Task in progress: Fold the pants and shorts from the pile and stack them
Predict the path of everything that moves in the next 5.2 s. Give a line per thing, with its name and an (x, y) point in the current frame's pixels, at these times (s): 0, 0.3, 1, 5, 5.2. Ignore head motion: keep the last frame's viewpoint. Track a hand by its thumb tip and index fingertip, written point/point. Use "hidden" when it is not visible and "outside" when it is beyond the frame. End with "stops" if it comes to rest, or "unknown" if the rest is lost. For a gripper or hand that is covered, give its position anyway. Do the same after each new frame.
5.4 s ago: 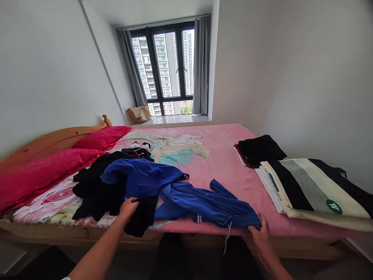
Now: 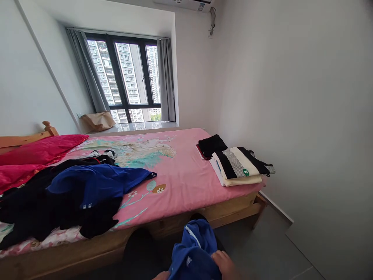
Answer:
blue shorts with white stripes: hidden (189, 246) (185, 238) (128, 263) (140, 267)

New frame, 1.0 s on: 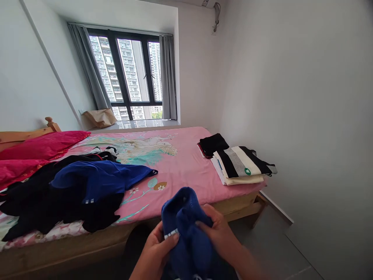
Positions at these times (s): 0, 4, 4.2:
blue shorts with white stripes: (186, 236) (131, 258) (142, 262)
left hand: (179, 233)/(180, 222) (117, 262)/(131, 237) (136, 263)/(141, 248)
right hand: (197, 224)/(190, 215) (144, 279)/outside outside

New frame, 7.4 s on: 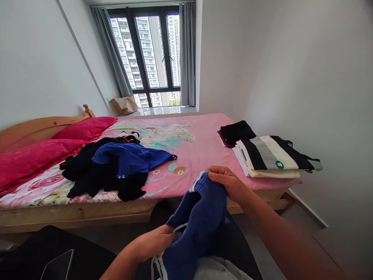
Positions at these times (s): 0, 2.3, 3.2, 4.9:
blue shorts with white stripes: (194, 227) (184, 232) (185, 241) (201, 217)
left hand: (181, 229)/(186, 240) (182, 245)/(187, 240) (143, 265)/(155, 249) unknown
right hand: (210, 171)/(213, 179) (221, 229)/(211, 221) (229, 243)/(222, 225) (268, 195)/(260, 188)

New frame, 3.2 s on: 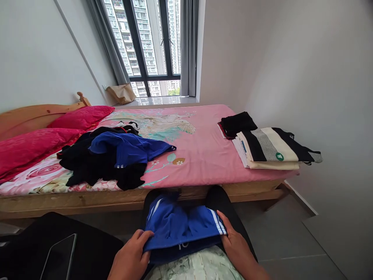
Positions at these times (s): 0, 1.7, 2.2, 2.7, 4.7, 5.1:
blue shorts with white stripes: (182, 228) (198, 207) (196, 214) (206, 224) (173, 270) (187, 269)
right hand: (224, 230)/(218, 213) (268, 186)/(259, 179) (254, 173)/(257, 184) (260, 193)/(258, 196) outside outside/(187, 240)

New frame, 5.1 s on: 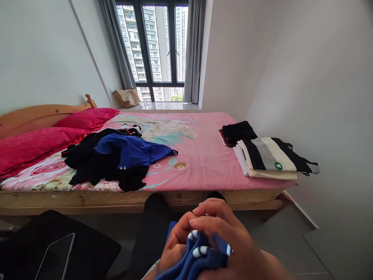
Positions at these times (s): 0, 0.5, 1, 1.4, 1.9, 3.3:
blue shorts with white stripes: (192, 259) (195, 261) (198, 263) (196, 249) (197, 246) (206, 229)
left hand: (196, 248)/(198, 234) (191, 249)/(195, 233) (196, 249)/(195, 222) outside/(172, 235) outside/(169, 253) (200, 223)/(201, 204)
right hand: outside/(193, 231) outside/(208, 252) outside/(196, 241) (213, 234)/(212, 221) (215, 240)/(212, 222) (201, 254)/(201, 194)

